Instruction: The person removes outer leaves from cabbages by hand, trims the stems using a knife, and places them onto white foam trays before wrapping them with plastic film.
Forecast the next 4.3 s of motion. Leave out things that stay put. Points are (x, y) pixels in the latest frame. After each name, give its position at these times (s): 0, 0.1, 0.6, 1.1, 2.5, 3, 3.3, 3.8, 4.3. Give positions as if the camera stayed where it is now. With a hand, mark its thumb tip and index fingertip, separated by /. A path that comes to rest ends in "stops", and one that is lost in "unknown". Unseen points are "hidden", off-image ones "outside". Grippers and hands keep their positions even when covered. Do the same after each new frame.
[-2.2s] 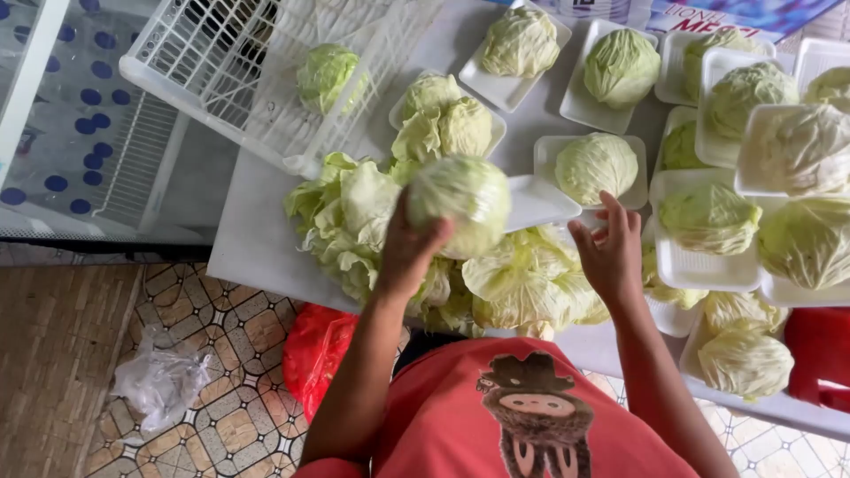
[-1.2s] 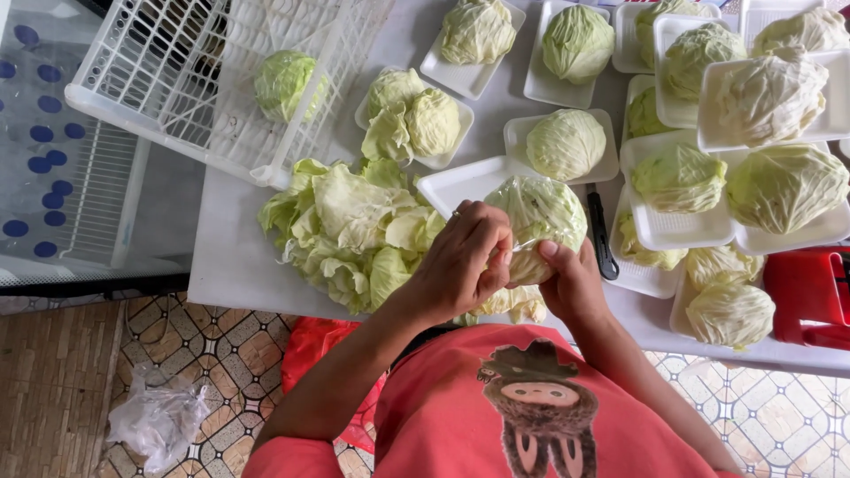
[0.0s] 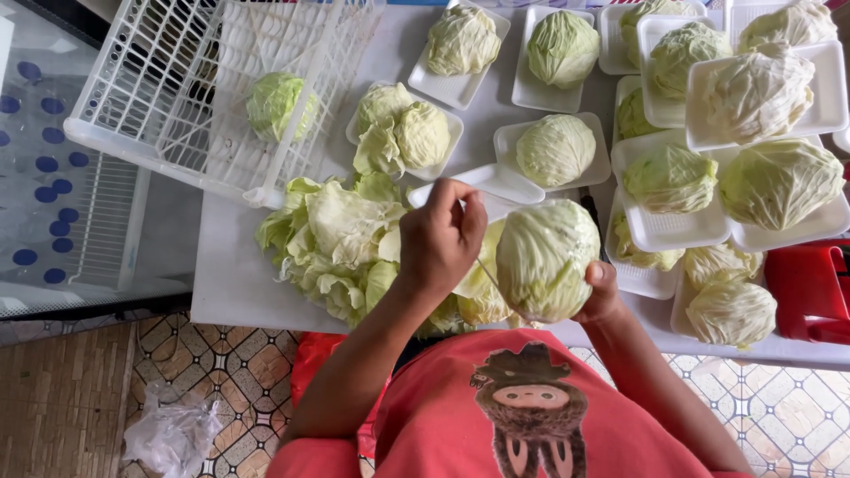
small pale green cabbage: (547, 259) (542, 278) (559, 292) (536, 260) (542, 268) (544, 268) (547, 313) (558, 347) (509, 282)
clear plastic film: (531, 256) (532, 265) (544, 258) (539, 249) (542, 259) (536, 256) (513, 273) (555, 262) (558, 274)
left hand: (472, 199)/(474, 205) (469, 190)/(469, 198) (510, 242)/(513, 226) (522, 247)/(513, 246) (520, 276)/(513, 259) (499, 232)/(492, 235) (496, 208)/(499, 210) (504, 273)/(494, 262) (485, 276)/(488, 261)
right hand: (602, 225)/(532, 211) (599, 226)/(530, 212) (590, 236)/(528, 223) (570, 280)/(524, 218) (572, 245)/(543, 222) (568, 251)/(545, 224) (571, 294)/(511, 259) (552, 261)/(544, 266) (526, 316)/(524, 273)

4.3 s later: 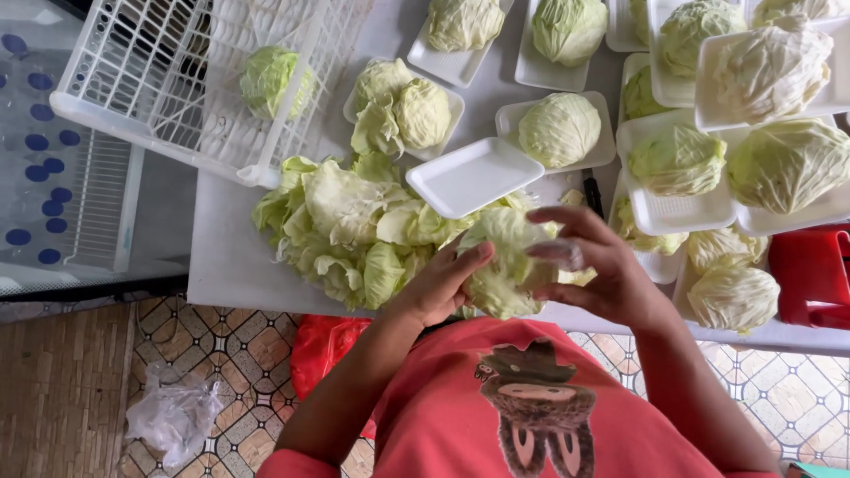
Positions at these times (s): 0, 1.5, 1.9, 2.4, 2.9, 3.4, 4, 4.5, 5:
small pale green cabbage: (507, 263) (511, 227) (494, 242) (486, 230) (499, 189) (520, 203) (507, 194) (500, 199) (485, 206)
clear plastic film: (558, 252) (568, 200) (629, 160) hidden hidden hidden hidden hidden hidden
left hand: (483, 257)/(486, 241) (496, 213)/(482, 179) (439, 230)/(507, 178) (425, 225)/(471, 213) (447, 171)/(532, 196) (475, 213)/(489, 176) (481, 220)/(471, 177) (463, 216)/(471, 184) (457, 210)/(476, 182)
right hand: (524, 296)/(523, 251) (548, 211)/(554, 205) (632, 170)/(622, 163) (553, 225)/(565, 209) (546, 235)/(578, 155) (583, 172)/(564, 135) (540, 223)/(547, 213) (562, 210)/(573, 183) (545, 180)/(543, 165)

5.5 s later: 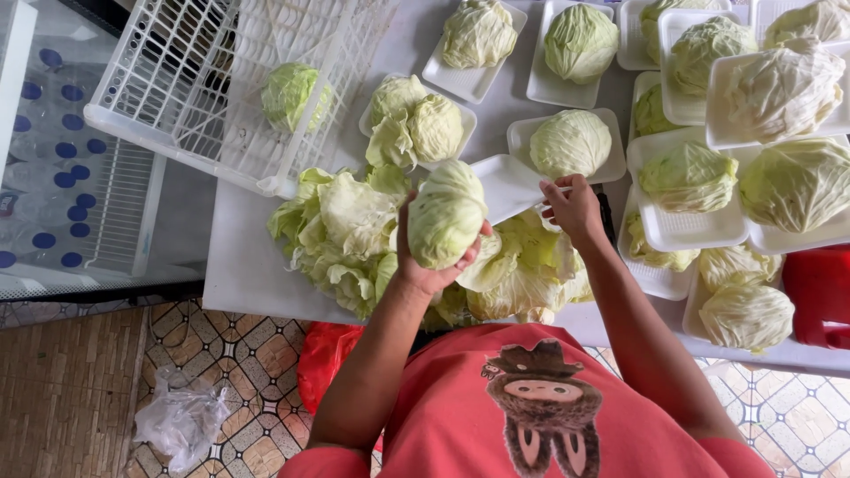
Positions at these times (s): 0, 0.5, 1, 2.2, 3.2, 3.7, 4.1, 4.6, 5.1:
small pale green cabbage: (446, 215) (485, 197) (508, 199) (485, 140) (498, 145) (493, 140) stops
white foam tray: (491, 190) (523, 164) (510, 198) (490, 136) (492, 125) (484, 128) stops
white foam tray: hidden hidden hidden outside outside (761, 129) (605, 142) (396, 159) (442, 121)
left hand: (427, 183)/(464, 175) (477, 197)/(472, 186) (510, 199)/(436, 152) (489, 137)/(464, 152) (472, 163)/(451, 156) (424, 169)/(404, 152) (289, 104)/(277, 93) (300, 62)/(271, 47) (380, 172)/(386, 168)
right hand: (543, 181)/(557, 184) (568, 207)/(567, 176) (561, 235)/(557, 204) (588, 228)/(582, 207) outside unknown

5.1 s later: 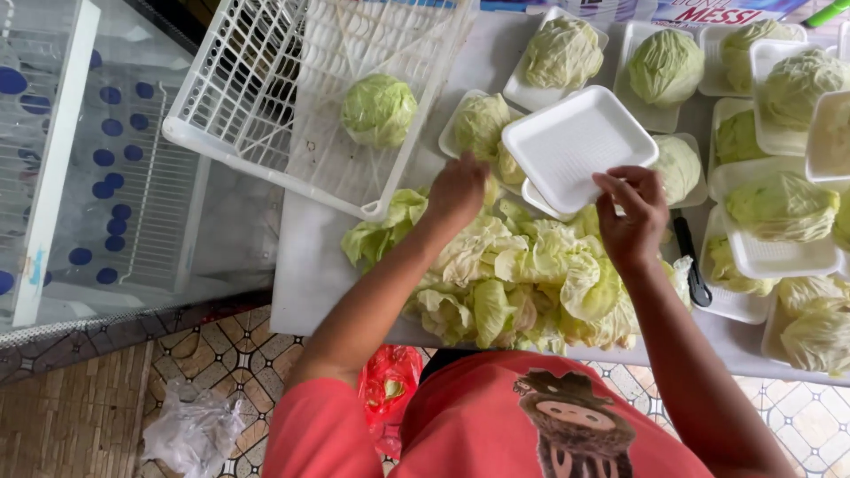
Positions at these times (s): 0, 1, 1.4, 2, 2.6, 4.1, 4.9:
round green cabbage: (379, 110) (356, 92) (465, 172) (682, 259) (776, 317) (787, 292) (743, 255)
white foam tray: (579, 147) (530, 143) stops
clear plastic film: (379, 110) (356, 92) (465, 172) (682, 259) (776, 317) (771, 288) (744, 248)
left hand: (474, 191)/(478, 186) (381, 95)/(326, 56) (405, 152)/(458, 115) (647, 262)/(642, 208) (765, 328)/(767, 318) (701, 227)/(689, 240) (743, 257)/(744, 267)
right hand: (608, 187)/(596, 176) (548, 216)/(540, 190) (525, 237)/(544, 180) (676, 312)/(730, 213) (795, 354)/(775, 245) (789, 338)/(840, 245) (759, 241)/(735, 234)

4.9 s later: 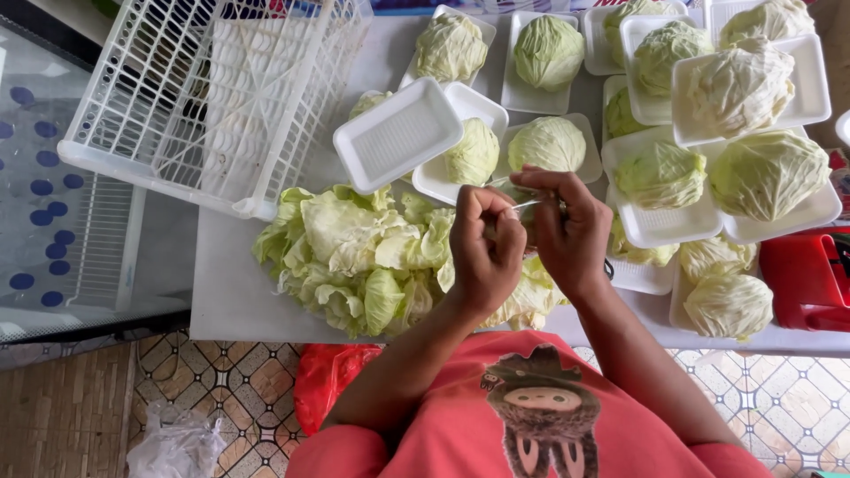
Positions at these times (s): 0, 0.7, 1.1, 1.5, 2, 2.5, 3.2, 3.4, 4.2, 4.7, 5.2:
round green cabbage: (522, 212) (516, 270) (535, 279) (550, 225) (536, 233) (517, 280) (523, 303) (538, 291) (501, 244) (506, 273) (492, 273)
clear plastic film: (522, 206) (524, 249) (498, 241) (549, 181) (547, 192) (529, 227) (543, 232) (543, 219) (463, 190) hidden hidden
green outer cabbage leaf: hidden hidden hidden hidden hidden hidden hidden hidden (546, 217) (568, 254) (548, 231)
left hand: (507, 213)/(507, 222) (526, 180)/(516, 183) (472, 148)/(457, 152) (530, 216)/(497, 164) (551, 284)/(503, 178) (497, 337)/(505, 220) (494, 367)/(522, 246) (511, 352)/(519, 228) (516, 299)/(463, 201) (464, 300)/(487, 243) (454, 308)/(474, 244)
right hand: (549, 199)/(521, 194) (542, 240)/(501, 234) (592, 307)/(513, 225) (575, 278)/(569, 183) (586, 209)/(585, 214) (607, 215)/(596, 189) (567, 200)/(565, 203) (571, 194)/(562, 199) (574, 206)/(574, 209) (548, 231)/(547, 222) (556, 217)/(564, 206)

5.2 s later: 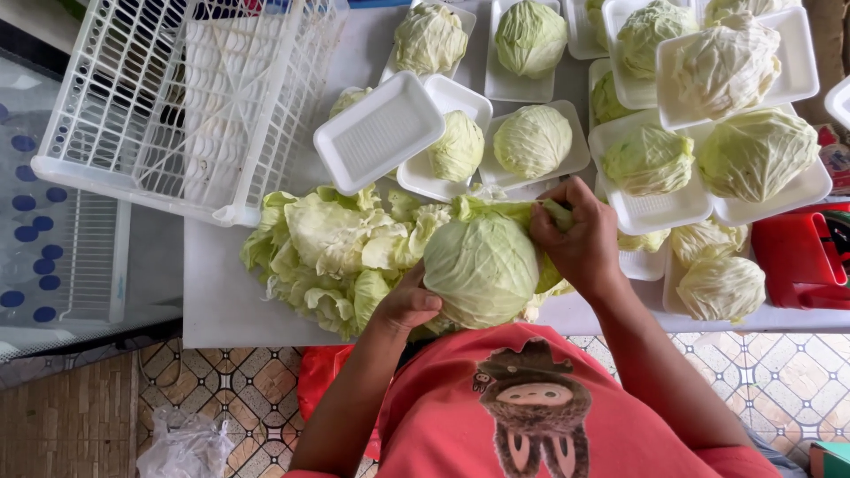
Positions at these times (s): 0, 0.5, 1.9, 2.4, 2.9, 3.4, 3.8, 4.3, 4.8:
round green cabbage: (481, 270) (500, 281) (469, 249) (496, 226) (510, 216) (517, 233) (515, 250) (510, 261) (502, 271)
green outer cabbage leaf: (534, 226) (538, 201) hidden hidden hidden hidden hidden hidden hidden
left hand: (444, 307)/(462, 241) (451, 285)/(486, 208) (426, 269)/(456, 179) (529, 287)/(467, 196) (500, 248)/(457, 174) (514, 259)/(500, 218) (493, 242)/(494, 248) (451, 180)/(455, 184) (443, 159)/(452, 172)
right hand: (541, 211)/(549, 199) (549, 192)/(546, 197) (493, 243)/(501, 198) (583, 208)/(487, 211) (557, 254)/(523, 175) (552, 257)/(534, 180) (543, 270)/(524, 194) (534, 280)/(524, 198) (536, 309)/(513, 213)

